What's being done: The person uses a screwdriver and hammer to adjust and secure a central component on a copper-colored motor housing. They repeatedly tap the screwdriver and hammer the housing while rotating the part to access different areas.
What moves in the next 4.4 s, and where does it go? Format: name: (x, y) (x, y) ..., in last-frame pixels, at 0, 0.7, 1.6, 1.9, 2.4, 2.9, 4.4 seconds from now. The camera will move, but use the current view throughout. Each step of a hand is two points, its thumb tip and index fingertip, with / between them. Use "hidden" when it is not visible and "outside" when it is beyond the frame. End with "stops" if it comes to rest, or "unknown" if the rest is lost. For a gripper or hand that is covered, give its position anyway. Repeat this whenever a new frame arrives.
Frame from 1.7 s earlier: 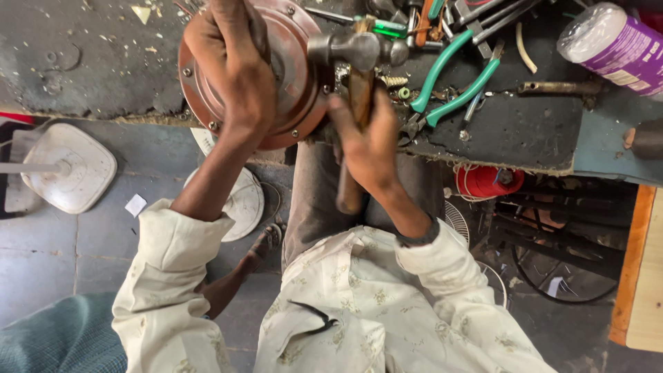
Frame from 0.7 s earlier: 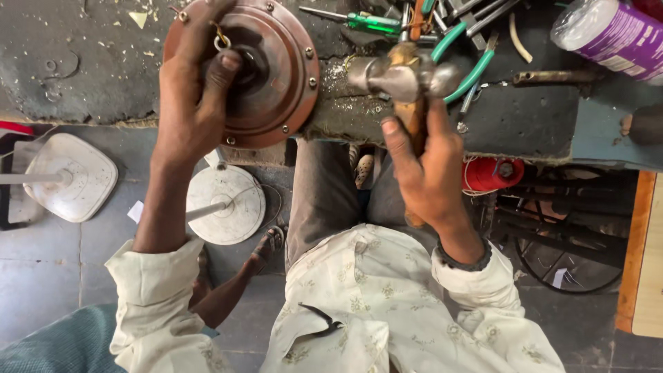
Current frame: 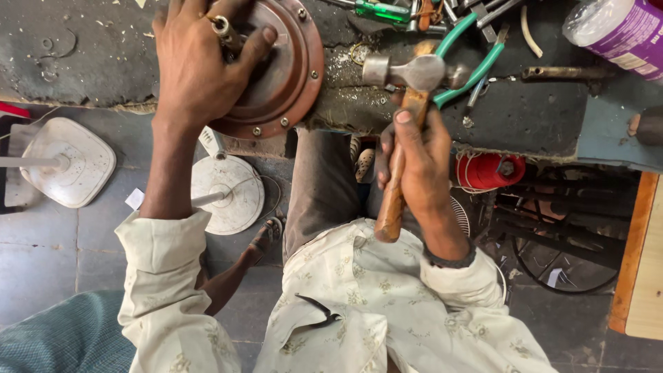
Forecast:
copper-colored round motor housing: (247, 62) (239, 62) (255, 71) (257, 73) (253, 71) (248, 59) outside
ball-peen hammer with wooden handle: (409, 124) (421, 132) (427, 142) (455, 137) (411, 140) (441, 133) (563, 84)
left hand: (268, 43)/(248, 0) (224, 54)/(224, 7) (261, 41)/(235, 29) (262, 51)/(246, 44) (251, 57)/(255, 19) (247, 42)/(245, 33) (355, 119)/(339, 88)
right hand: (405, 116)/(392, 103) (405, 122)/(395, 113) (424, 134)/(411, 121) (473, 125)/(455, 103) (406, 130)/(393, 127) (436, 123)/(424, 114) (463, 49)/(501, 13)

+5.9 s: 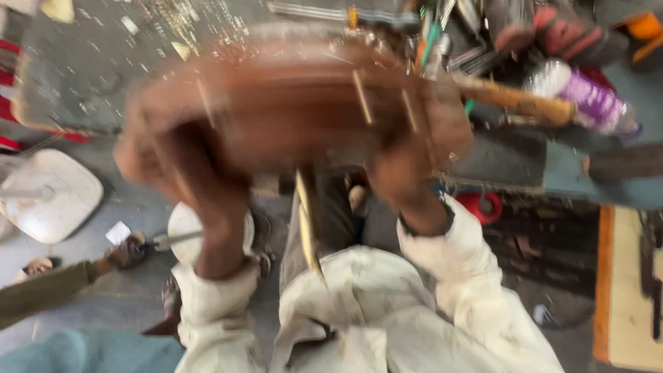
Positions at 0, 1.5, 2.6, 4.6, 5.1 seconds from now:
copper-colored round motor housing: (295, 109) (292, 109) (267, 83) stops
left hand: (195, 135)/(185, 113) (193, 71)/(221, 70) (287, 89)/outside (296, 64)/(269, 15) unknown
right hand: (391, 100)/(408, 85) (379, 49)/(343, 36) (483, 56)/(476, 43) outside unknown

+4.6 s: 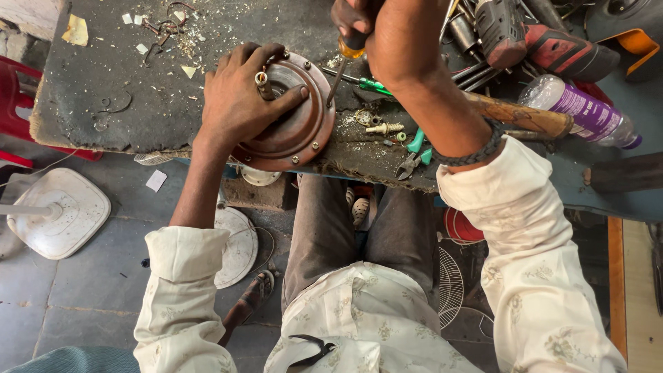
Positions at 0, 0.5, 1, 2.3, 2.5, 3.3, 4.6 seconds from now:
copper-colored round motor housing: (278, 112) (278, 112) (278, 113) (280, 114) (282, 113) (278, 115) (259, 113)
screwdriver with black and orange handle: (351, 48) (343, 62) (336, 77) (374, 76) (377, 68) (322, 62) (309, 65)

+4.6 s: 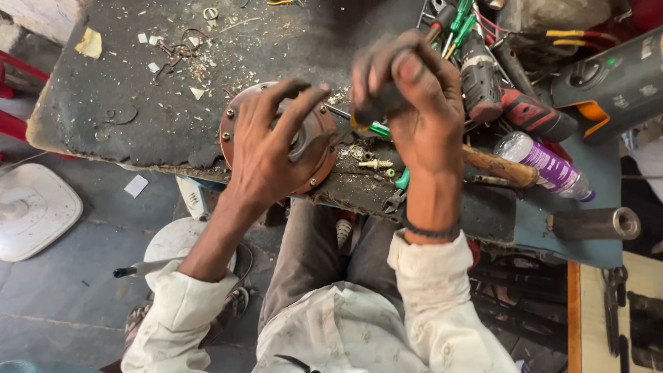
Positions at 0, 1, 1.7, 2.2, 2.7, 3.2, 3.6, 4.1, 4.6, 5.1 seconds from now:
screwdriver with black and orange handle: (363, 120) (371, 128) (387, 122) (365, 135) (362, 120) (363, 121) (371, 117) (369, 121) (376, 124) (375, 125)
left hand: (321, 137)/(321, 86) (313, 128)/(302, 102) (313, 127)/(302, 103) (340, 150)/(332, 109) (366, 131)/(342, 117) (355, 131)/(362, 109) (356, 130)/(361, 115) (366, 134)/(352, 123) (330, 149)/(329, 129) (331, 150)/(331, 122)
right hand: (420, 79)/(389, 101) (537, 90)/(421, 96) (513, 88)/(452, 82) (500, 74)/(413, 81) (435, 52)/(405, 58) (439, 55)/(404, 67) (438, 58)/(423, 60) (492, 81)/(435, 64) (499, 67)/(449, 41) (495, 76)/(449, 38)

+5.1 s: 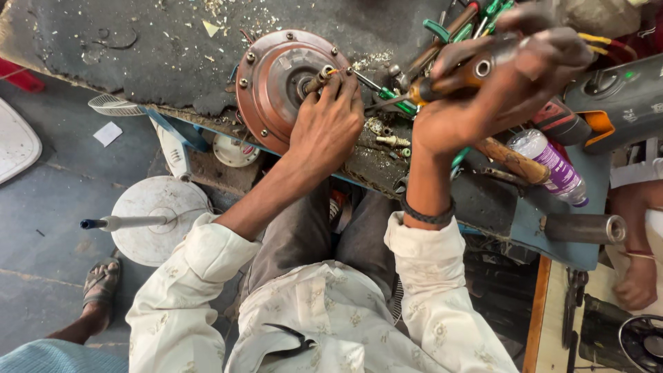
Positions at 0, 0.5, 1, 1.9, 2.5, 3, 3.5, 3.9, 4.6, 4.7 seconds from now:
screwdriver with black and orange handle: (420, 92) (420, 79) (462, 119) (482, 149) (397, 107) (386, 111) (382, 148) (381, 142) (388, 132) (384, 145)
left hand: (344, 119)/(349, 89) (347, 123)/(352, 88) (346, 117)/(353, 84) (322, 165)/(293, 77) (342, 151)/(343, 124) (341, 151)/(341, 132) (340, 152)/(338, 139) (336, 152)/(338, 140) stops
right hand: (576, 51)/(526, 3) (574, 24)/(518, 10) (662, 120)/(573, 87) outside/(588, 157) (567, 52)/(460, 80) (505, 97)/(443, 94) (500, 161)/(440, 155) (462, 155)/(433, 155) (454, 168)/(436, 151) (437, 188)/(413, 167)

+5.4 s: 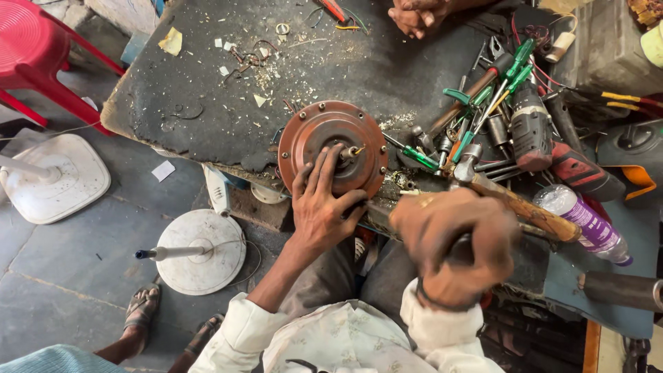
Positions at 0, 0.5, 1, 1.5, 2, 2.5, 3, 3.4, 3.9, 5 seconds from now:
copper-colored round motor housing: (333, 153) (331, 153) (331, 156) (330, 151) (330, 149) (330, 140) (327, 151) (326, 141) (333, 141) (332, 137)
screwdriver with black and orange handle: (400, 220) (405, 209) (401, 205) (407, 212) (433, 195) (449, 207) (407, 198) (399, 188) (423, 202) (582, 266)
left hand: (363, 205)/(362, 194) (363, 204)/(361, 192) (363, 204)/(360, 191) (362, 202)/(361, 189) (365, 197)/(359, 183) (361, 198)/(361, 180) (358, 199)/(359, 183) (358, 195)/(359, 181) (360, 195)/(364, 180) (368, 190)/(364, 179)
right hand: (521, 197)/(435, 227) (518, 225)/(450, 206) (502, 197)/(438, 182) (533, 218)/(453, 196) (534, 188)/(460, 181) (521, 182)/(457, 175) (496, 189)/(471, 158) (544, 213)/(465, 172) (569, 215)/(480, 173) outside/(653, 285)

